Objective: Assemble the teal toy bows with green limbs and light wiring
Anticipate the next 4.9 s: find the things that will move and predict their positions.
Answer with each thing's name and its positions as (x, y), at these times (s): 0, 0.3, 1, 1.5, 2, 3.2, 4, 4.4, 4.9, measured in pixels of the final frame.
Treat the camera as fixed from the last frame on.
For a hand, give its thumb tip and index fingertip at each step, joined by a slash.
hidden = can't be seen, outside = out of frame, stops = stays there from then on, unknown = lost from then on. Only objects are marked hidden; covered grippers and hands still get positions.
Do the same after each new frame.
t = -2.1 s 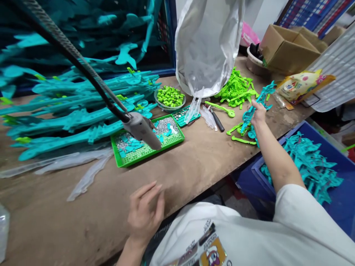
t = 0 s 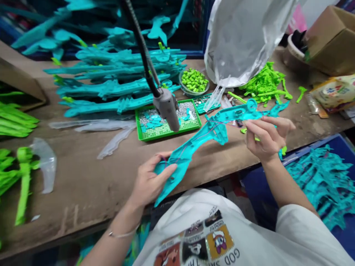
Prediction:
teal bow body shell: (210, 131) (174, 166) (173, 169) (176, 167) (177, 164) (175, 163) (178, 162) (175, 161) (174, 162)
thin LED light wiring: (191, 143) (151, 171) (125, 155) stops
left hand: (175, 166)/(174, 157) (129, 194)/(132, 186) (151, 184)/(144, 168) (183, 183)/(175, 158) (180, 179)/(174, 155) (180, 176)/(172, 152) (180, 176)/(171, 150) stops
right hand: (249, 130)/(244, 125) (212, 166)/(204, 167) (211, 143)/(208, 137) (195, 109)/(189, 107) (206, 103)/(200, 101) (201, 107)/(198, 106) (196, 151)/(194, 152) (201, 121)/(197, 120) (201, 104)/(199, 103)

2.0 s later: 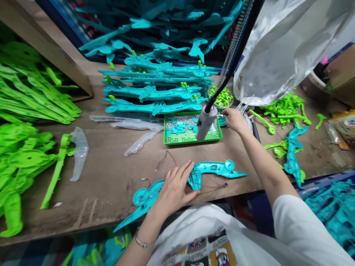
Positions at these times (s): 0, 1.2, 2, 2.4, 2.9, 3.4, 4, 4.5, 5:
teal bow body shell: (194, 173) (194, 171) (197, 171) (195, 170) (193, 171) (194, 171) (190, 171) (189, 170) (186, 171)
thin LED light wiring: (168, 157) (168, 157) (168, 157) (168, 157) (168, 157) (168, 157) (168, 157) (168, 157) (195, 188)
left hand: (196, 189)/(194, 163) (197, 186)/(195, 160) (199, 186)/(196, 159) (197, 184)/(194, 159) (197, 185)/(193, 159) (196, 185)/(193, 159) (194, 183)/(190, 159) (192, 187)/(187, 160) (212, 190)/(211, 190)
right hand: (228, 116)/(222, 114) (224, 120)/(220, 118) (216, 162)/(213, 163) (224, 134)/(219, 132) (224, 117)/(222, 115) (214, 161)/(210, 161) (209, 168)/(207, 162) (225, 186)/(222, 181) (215, 187)/(212, 187)

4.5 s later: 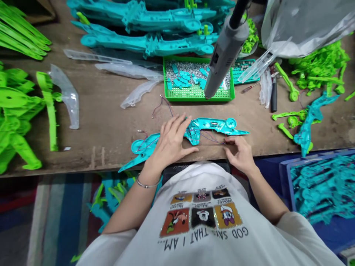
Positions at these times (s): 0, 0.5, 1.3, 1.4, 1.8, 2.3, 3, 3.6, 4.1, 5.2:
teal bow body shell: (192, 130) (190, 130) (190, 130) (190, 130) (190, 130) (190, 130) (169, 128) (174, 127) (170, 125) (166, 127)
green bow limb with round hub: (289, 115) (289, 115) (289, 115) (289, 115) (289, 115) (289, 115) (289, 115) (289, 115) (281, 112) (252, 119)
thin LED light wiring: (165, 105) (200, 144) (199, 145) (199, 144) (198, 143) (149, 110) (251, 111) (229, 146) (222, 148) (222, 148)
left hand: (196, 146)/(191, 118) (216, 151)/(214, 150) (218, 148)/(217, 150) (218, 148)/(216, 151) (219, 151)/(217, 147) (199, 159)/(200, 157) (154, 139)/(146, 125) (212, 139)/(217, 132) (202, 138)/(205, 133) (209, 149)/(216, 142)
right hand: (228, 148)/(226, 143) (219, 148)/(216, 148) (218, 150)/(219, 145) (218, 150)/(218, 145) (221, 140)/(224, 137) (164, 111)/(163, 109) (267, 121)/(269, 116) (273, 131)/(268, 124) (287, 114)/(281, 108) (263, 106)/(255, 103)

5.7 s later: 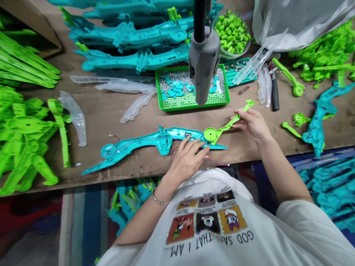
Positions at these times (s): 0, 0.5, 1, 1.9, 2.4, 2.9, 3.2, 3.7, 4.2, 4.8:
green bow limb with round hub: (229, 124) (227, 124) (225, 127) (222, 134) (220, 135) (221, 134) (219, 135) (219, 135) (219, 135) (223, 132)
thin LED light wiring: (215, 158) (215, 158) (215, 155) (216, 151) (204, 118) (206, 125) (204, 124) (206, 127) stops
left hand: (205, 156)/(210, 149) (204, 155)/(209, 148) (204, 156)/(207, 150) (207, 138)/(207, 135) (224, 149)/(226, 144) (216, 138)/(217, 138) (216, 141)/(215, 137) (215, 144)/(219, 140) (215, 144)/(222, 137) (213, 144)/(222, 136)
right hand: (239, 108)/(238, 112) (232, 108)/(234, 114) (228, 111)/(233, 115) (220, 157)/(223, 154) (222, 127)/(228, 123) (222, 131)/(219, 125) (222, 132)/(217, 126) (221, 133)/(214, 126) (223, 133)/(216, 126) (227, 134)/(219, 128)

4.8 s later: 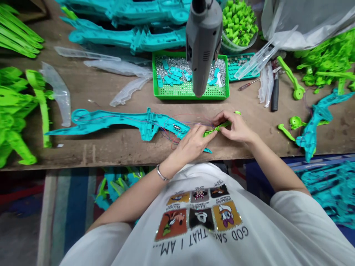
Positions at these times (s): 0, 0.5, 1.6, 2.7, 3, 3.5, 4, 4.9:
green bow limb with round hub: (219, 128) (220, 129) (220, 129) (225, 125) stops
thin LED light wiring: (200, 123) (213, 125) (218, 127) (230, 126) (231, 127) (229, 123) stops
left hand: (207, 138)/(217, 132) (215, 143)/(219, 132) (209, 137)/(216, 131) stops
right hand: (222, 130)/(215, 123) (220, 134)/(215, 135) (222, 130)/(221, 121) (232, 127)/(233, 121) (234, 130)/(233, 125) (233, 124)/(232, 122) (233, 125)/(233, 120) (233, 123)/(231, 123)

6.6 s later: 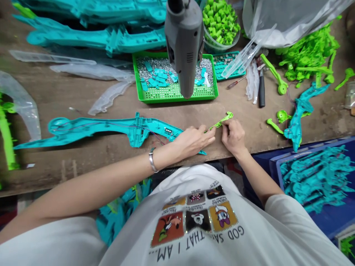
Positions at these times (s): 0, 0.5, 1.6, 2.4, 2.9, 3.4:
green bow limb with round hub: (217, 125) (218, 125) (207, 133) (205, 135) stops
thin LED light wiring: (221, 123) (223, 124) (204, 134) (201, 136) stops
left hand: (204, 139)/(209, 141) (204, 140)/(208, 140) (204, 145)/(201, 146) (197, 140)/(196, 142) (195, 137)/(193, 140) (192, 137)/(192, 139)
right hand: (225, 127)/(221, 127) (227, 127)/(224, 125) (213, 132)/(208, 135) (210, 136)/(204, 137) stops

